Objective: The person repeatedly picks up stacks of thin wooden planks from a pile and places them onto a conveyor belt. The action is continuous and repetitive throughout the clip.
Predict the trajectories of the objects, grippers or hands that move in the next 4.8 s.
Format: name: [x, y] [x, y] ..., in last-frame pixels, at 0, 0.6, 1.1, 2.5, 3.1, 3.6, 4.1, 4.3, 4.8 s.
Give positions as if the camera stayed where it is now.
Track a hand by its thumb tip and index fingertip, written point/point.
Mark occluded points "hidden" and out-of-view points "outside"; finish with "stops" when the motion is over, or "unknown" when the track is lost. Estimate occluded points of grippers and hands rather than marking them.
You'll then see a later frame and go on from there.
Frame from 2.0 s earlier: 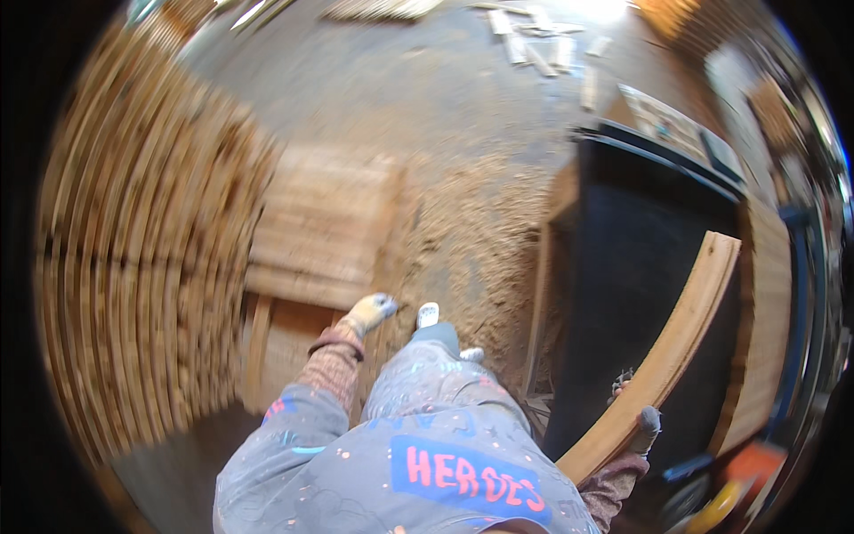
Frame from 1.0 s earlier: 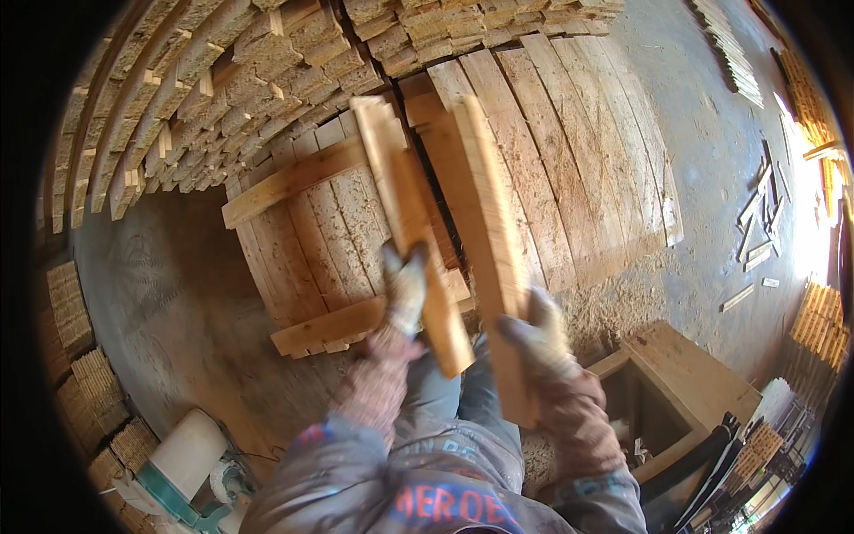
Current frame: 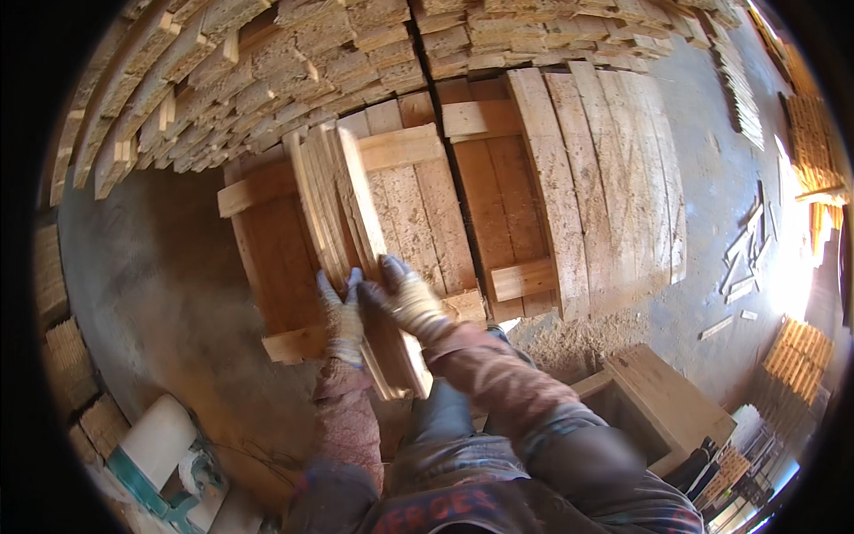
bundle of wooden planks: [354, 254] [310, 286] [325, 280] [325, 280] [319, 276] [348, 253] stops
small bunch of wooden planks: hidden [648, 169] [637, 169] [463, 249] hidden hidden hidden hidden hidden
small bunch of wooden planks: hidden hidden hidden [550, 273] [550, 273] [595, 258] [632, 184] [619, 187] [582, 176]
wooden plank: hidden hidden hidden hidden hidden hidden [654, 160] [647, 150] [637, 171]
left hand: [357, 280]/[311, 273] [335, 308]/[280, 282] [529, 205]/[515, 203] [286, 351]/[226, 327] [297, 301]/[252, 289] [510, 145]/[518, 99] [586, 257]/[548, 213] [583, 254]/[551, 221] [555, 256]/[518, 229]
right hand: [373, 282]/[384, 259] [637, 184]/[644, 177] [651, 170]/[642, 168] [463, 274]/[483, 229] [409, 289]/[423, 251] [601, 280]/[609, 237] [615, 204]/[600, 210] [650, 175]/[658, 179] [640, 190]/[634, 188]

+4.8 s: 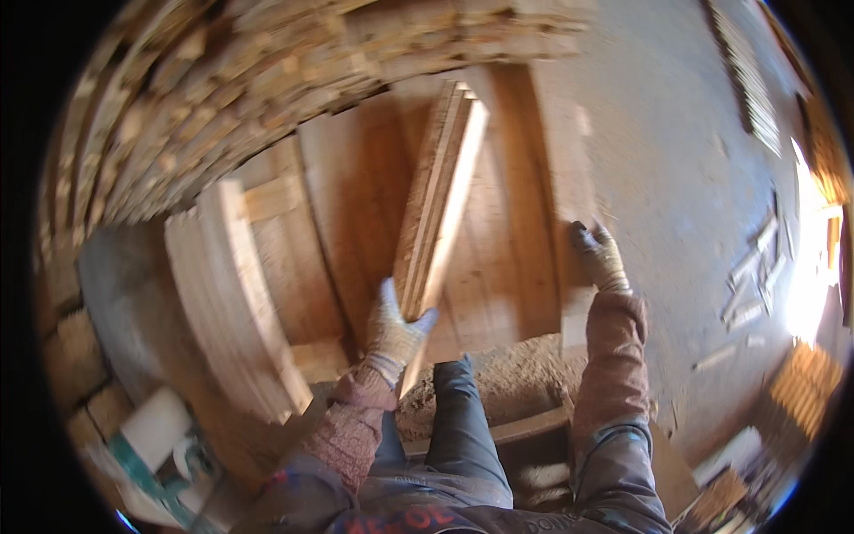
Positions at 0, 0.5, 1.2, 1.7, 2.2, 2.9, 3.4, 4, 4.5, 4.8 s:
bundle of wooden planks: [233, 304] [233, 304] [224, 311] [246, 354] outside outside outside outside hidden hidden
small bunch of wooden planks: [434, 227] [172, 306] hidden hidden hidden hidden hidden hidden hidden hidden
wooden plank: [571, 200] [477, 317] hidden hidden hidden hidden hidden hidden hidden hidden
bundle of wooden planks: hidden hidden hidden hidden hidden hidden hidden [201, 343] [175, 203] [176, 242]
small bunch of wooden planks: hidden hidden hidden hidden hidden hidden hidden [284, 209] [284, 209] [339, 190]
left hand: [429, 314]/[388, 280] [205, 397]/[179, 375] [208, 333]/[211, 326] [200, 353]/[205, 333] outside outside outside [192, 360]/[181, 325] [153, 252]/[144, 209] [170, 298]/[147, 260]
right hand: [578, 226]/[578, 220] [486, 377]/[502, 334] [275, 315]/[326, 279] [282, 413]/[317, 357] outside outside outside [209, 374]/[198, 341] [255, 275]/[281, 242] [336, 200]/[369, 198]

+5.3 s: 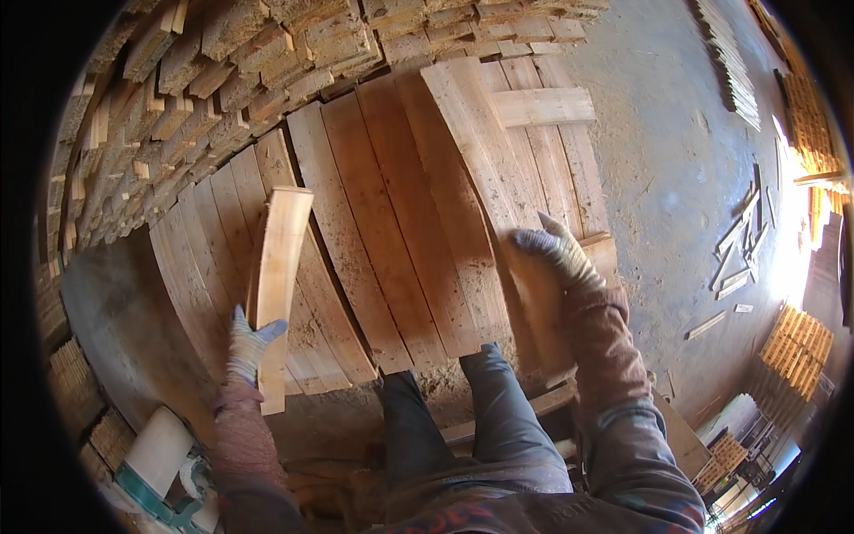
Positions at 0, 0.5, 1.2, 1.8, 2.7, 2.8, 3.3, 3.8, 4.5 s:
bundle of wooden planks: [278, 294] [398, 270] [571, 200] [571, 200] [534, 212] [541, 207] stops
small bunch of wooden planks: [504, 214] [549, 221] hidden hidden hidden hidden hidden hidden hidden
small bunch of wooden planks: hidden hidden [314, 254] [314, 254] [314, 254] [314, 254] [328, 260] [282, 270] [415, 267]
small bunch of wooden planks: hidden hidden hidden hidden [181, 325] [181, 325] [182, 307] [183, 316] [268, 321]
left hand: [278, 322]/[244, 301] [406, 304]/[367, 266] [421, 291]/[410, 269] [388, 270]/[348, 251] [504, 270]/[456, 234] [466, 288]/[429, 252] [198, 314]/[190, 311] [209, 314]/[215, 308] [293, 348]/[287, 325]
right hand: [508, 228]/[500, 211] [549, 257]/[579, 208] [427, 216]/[463, 185] [416, 246]/[452, 217] [548, 204]/[588, 177] [456, 236]/[488, 194] [318, 273]/[340, 249] [278, 280]/[313, 255] [408, 261]/[423, 237]

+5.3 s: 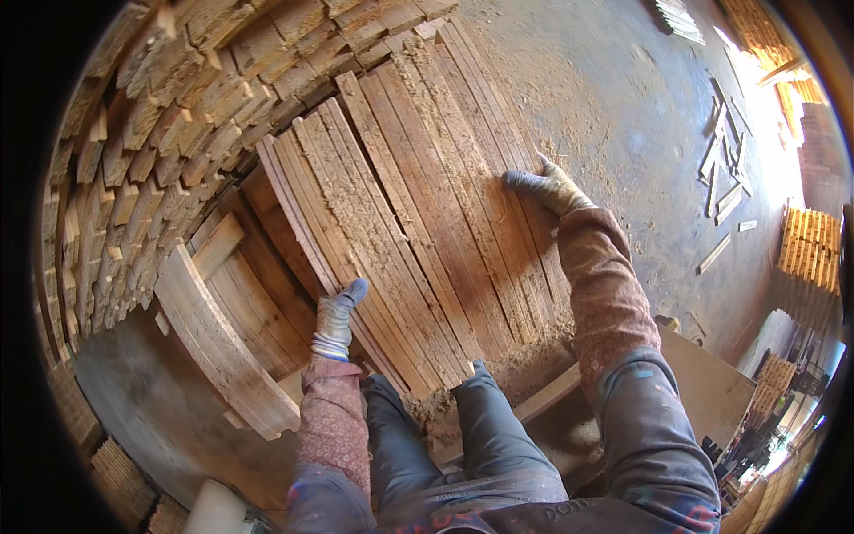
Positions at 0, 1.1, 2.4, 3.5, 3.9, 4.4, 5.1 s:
bundle of wooden planks: [420, 220] outside [522, 531] outside [548, 524] outside outside
wooden plank: [220, 340] hidden hidden [285, 379] outside outside hidden
left hand: [360, 281]/[356, 275] outside outside outside outside [710, 494]/[716, 486] [721, 402]/[717, 388]
right hand: [507, 177]/[522, 153] outside outside [230, 384]/[227, 366] outside outside outside

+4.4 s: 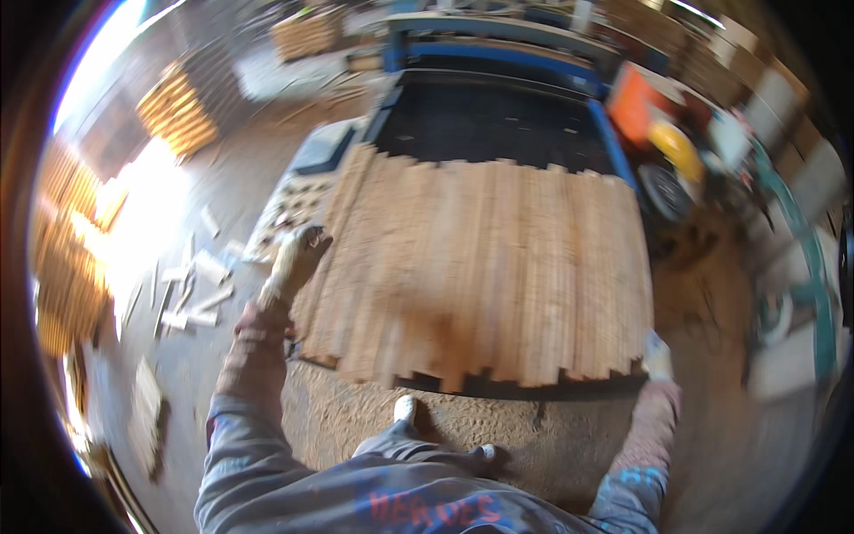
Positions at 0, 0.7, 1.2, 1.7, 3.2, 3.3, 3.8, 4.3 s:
left hand: [332, 249]/[325, 242] [301, 253]/[299, 264] [349, 489]/[355, 496] [496, 533]/[500, 532] outside outside outside outside
right hand: [646, 335]/[643, 336] [668, 387]/[670, 385] [588, 262]/[588, 251] [486, 438]/[468, 432] outside outside outside outside

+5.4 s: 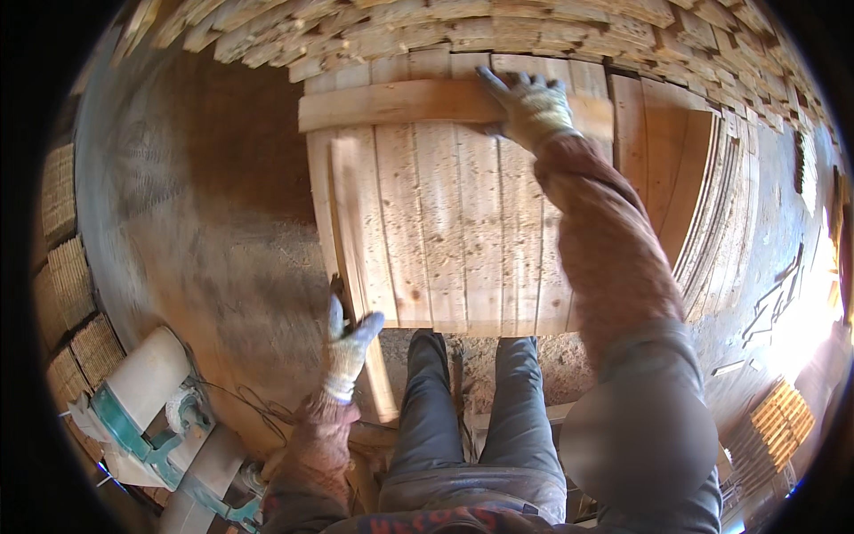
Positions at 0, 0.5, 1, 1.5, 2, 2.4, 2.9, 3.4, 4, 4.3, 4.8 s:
bundle of wooden planks: [714, 214] [714, 214] [719, 262] [722, 261] [721, 254] [721, 254] [721, 254] [721, 254] [721, 254] [721, 254] [694, 238]
small bunch of wooden planks: [447, 103] [453, 224] [755, 283] hidden hidden hidden hidden hidden hidden hidden hidden
small bunch of wooden planks: hidden hidden hidden hidden [413, 205] [328, 201] [345, 210] [349, 251] [380, 218] [366, 249] [682, 221]
small bunch of wooden planks: hidden hidden hidden hidden [606, 200] [586, 204] [576, 214] [543, 205] [486, 201] [558, 256] hidden
left hand: [382, 316]/[359, 283] [412, 234]/[428, 226] [674, 291]/[643, 248] [700, 301]/[682, 275] [620, 267]/[603, 233] [344, 205]/[321, 196] [351, 227]/[333, 212] [366, 272]/[367, 267] [380, 248]/[386, 242] [370, 317]/[369, 305] [633, 273]/[597, 223]
right hand: [490, 133]/[488, 73] [458, 306]/[493, 264] [714, 311]/[728, 306] [713, 296]/[714, 293] [661, 287]/[695, 267] [581, 231]/[614, 221] [573, 236]/[585, 221] [539, 230]/[535, 218] [485, 236]/[506, 205] [554, 309]/[564, 259] [659, 262]/[712, 250]

